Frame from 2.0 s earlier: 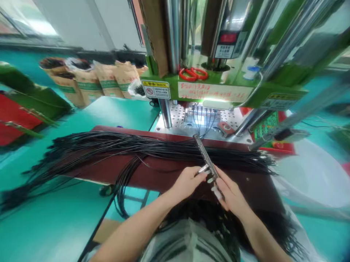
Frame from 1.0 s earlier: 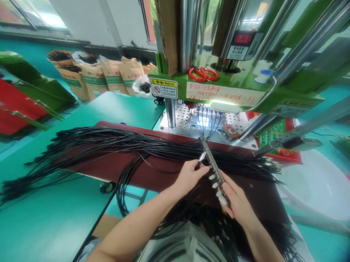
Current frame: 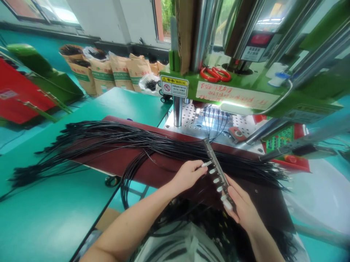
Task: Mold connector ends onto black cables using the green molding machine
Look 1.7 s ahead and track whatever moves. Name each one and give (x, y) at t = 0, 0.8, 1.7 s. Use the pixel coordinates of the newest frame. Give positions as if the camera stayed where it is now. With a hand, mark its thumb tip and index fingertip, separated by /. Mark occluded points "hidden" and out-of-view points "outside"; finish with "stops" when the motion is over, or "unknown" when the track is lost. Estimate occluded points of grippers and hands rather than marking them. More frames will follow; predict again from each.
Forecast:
left hand: (207, 168)/(203, 175) (196, 153)/(198, 161) (208, 154)/(201, 164)

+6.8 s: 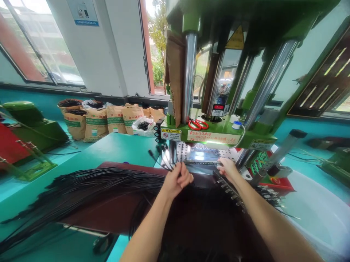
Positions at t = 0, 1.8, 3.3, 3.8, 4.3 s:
metal connector holder bar: (232, 191) hidden hidden hidden (206, 151)
bunch of black cables: (223, 199) hidden (210, 165) (204, 162) (204, 163)
bunch of black cables: (172, 164) (67, 179) hidden hidden hidden
left hand: (180, 162)/(182, 175) (60, 169)/(57, 170) (214, 172)/(215, 177) (207, 165)/(208, 170) (191, 175)/(190, 163)
right hand: (220, 158)/(218, 161) (204, 190)/(200, 178) unknown

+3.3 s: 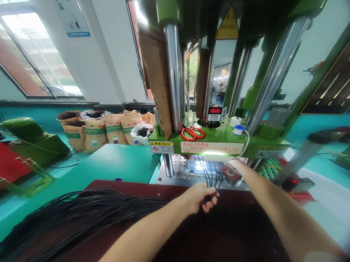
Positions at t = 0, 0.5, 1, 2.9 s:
bunch of black cables: (211, 182) (204, 176) (203, 178) (208, 182)
left hand: (217, 189)/(218, 195) (208, 179)/(210, 184) (189, 195)/(188, 178) (201, 161)/(200, 160)

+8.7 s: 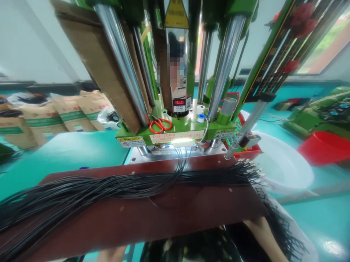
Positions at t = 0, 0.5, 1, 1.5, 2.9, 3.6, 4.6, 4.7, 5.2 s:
metal connector holder bar: hidden hidden (174, 157) (188, 160) (211, 164) stops
bunch of black cables: hidden hidden hidden hidden (232, 177) (266, 190) (283, 198) (280, 201) (263, 221)
left hand: (126, 234)/(125, 235) outside/(122, 254) (201, 193)/(198, 174) (201, 184)/(201, 182) (199, 184)/(198, 187) (266, 204)/(257, 211) (280, 209)/(274, 212) (278, 213)/(272, 217) (267, 231)/(263, 234)
right hand: (242, 213)/(243, 210) (254, 243)/(239, 226) (192, 152)/(190, 149) (211, 157)/(206, 157) (251, 173)/(242, 164) (269, 199)/(260, 192) (299, 196)/(280, 185) (294, 200)/(273, 185) (264, 209)/(249, 198)

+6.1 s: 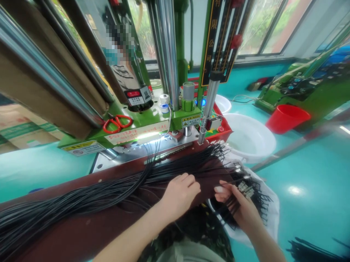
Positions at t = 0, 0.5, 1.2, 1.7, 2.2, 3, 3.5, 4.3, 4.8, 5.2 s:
metal connector holder bar: (176, 151) (176, 151) (176, 151) (165, 153) (180, 163) (183, 161) (182, 161) (179, 164) stops
bunch of black cables: (235, 201) (227, 201) (201, 207) (166, 189) (172, 189) (184, 191) (181, 191) (177, 192) (175, 193) (170, 191)
left hand: (197, 191)/(195, 194) (217, 232)/(219, 201) (209, 188)/(212, 198) (170, 176)/(173, 181) (180, 177)/(180, 184) (189, 178)/(189, 186) (190, 177)/(187, 184) (182, 173)/(180, 182) (179, 174)/(182, 182) (165, 170)/(167, 176)
right hand: (232, 185)/(223, 182) (218, 193)/(210, 198) (190, 196)/(175, 188) (187, 148)/(182, 149) (192, 176)/(191, 169) (197, 177)/(194, 168) (197, 175)/(194, 168) (196, 176)/(193, 170) (195, 181)/(191, 172) (194, 178)/(192, 171)

